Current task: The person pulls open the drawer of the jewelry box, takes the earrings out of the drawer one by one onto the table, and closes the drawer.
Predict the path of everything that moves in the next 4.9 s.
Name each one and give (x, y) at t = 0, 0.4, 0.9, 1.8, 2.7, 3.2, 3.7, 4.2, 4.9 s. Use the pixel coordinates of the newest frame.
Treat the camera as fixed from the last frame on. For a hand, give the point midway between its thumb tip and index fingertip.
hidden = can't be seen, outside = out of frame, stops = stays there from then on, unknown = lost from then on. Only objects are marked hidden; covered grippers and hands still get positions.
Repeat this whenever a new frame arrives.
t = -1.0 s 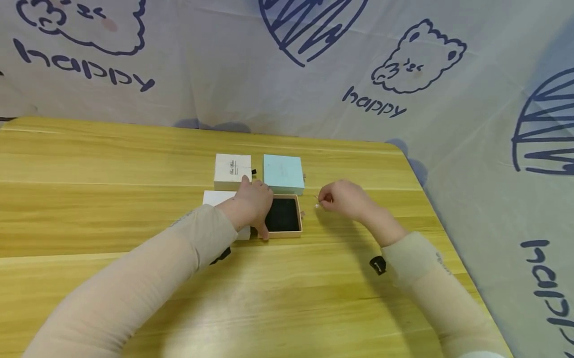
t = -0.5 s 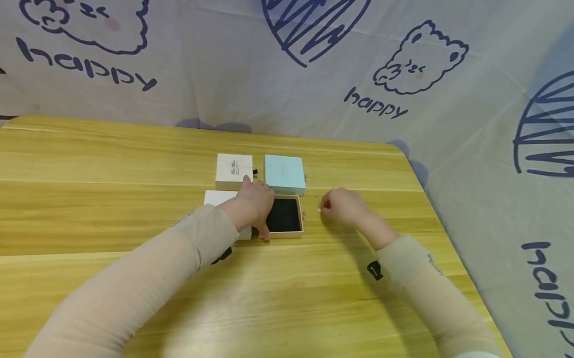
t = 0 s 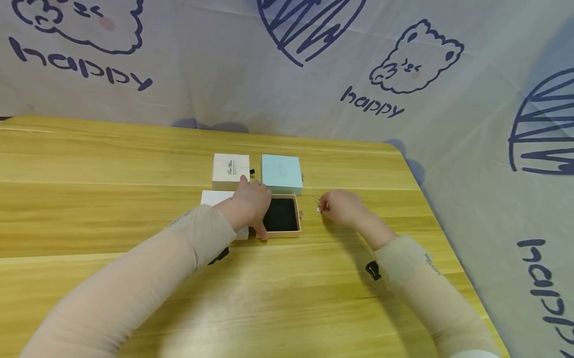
tan drawer with black lining: (278, 215) (278, 215) (278, 215) (277, 215) (278, 214) (272, 214) (268, 214) (266, 213) (260, 213)
right hand: (318, 209) (289, 204) (284, 210) (284, 211) (283, 210) (279, 210) (276, 210) (274, 210) unknown

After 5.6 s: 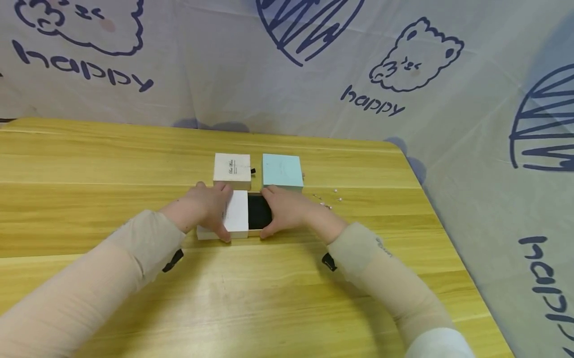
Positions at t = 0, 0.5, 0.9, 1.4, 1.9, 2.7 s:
right hand: (259, 209) (265, 207) (263, 207) (251, 216) (243, 216) (261, 212)

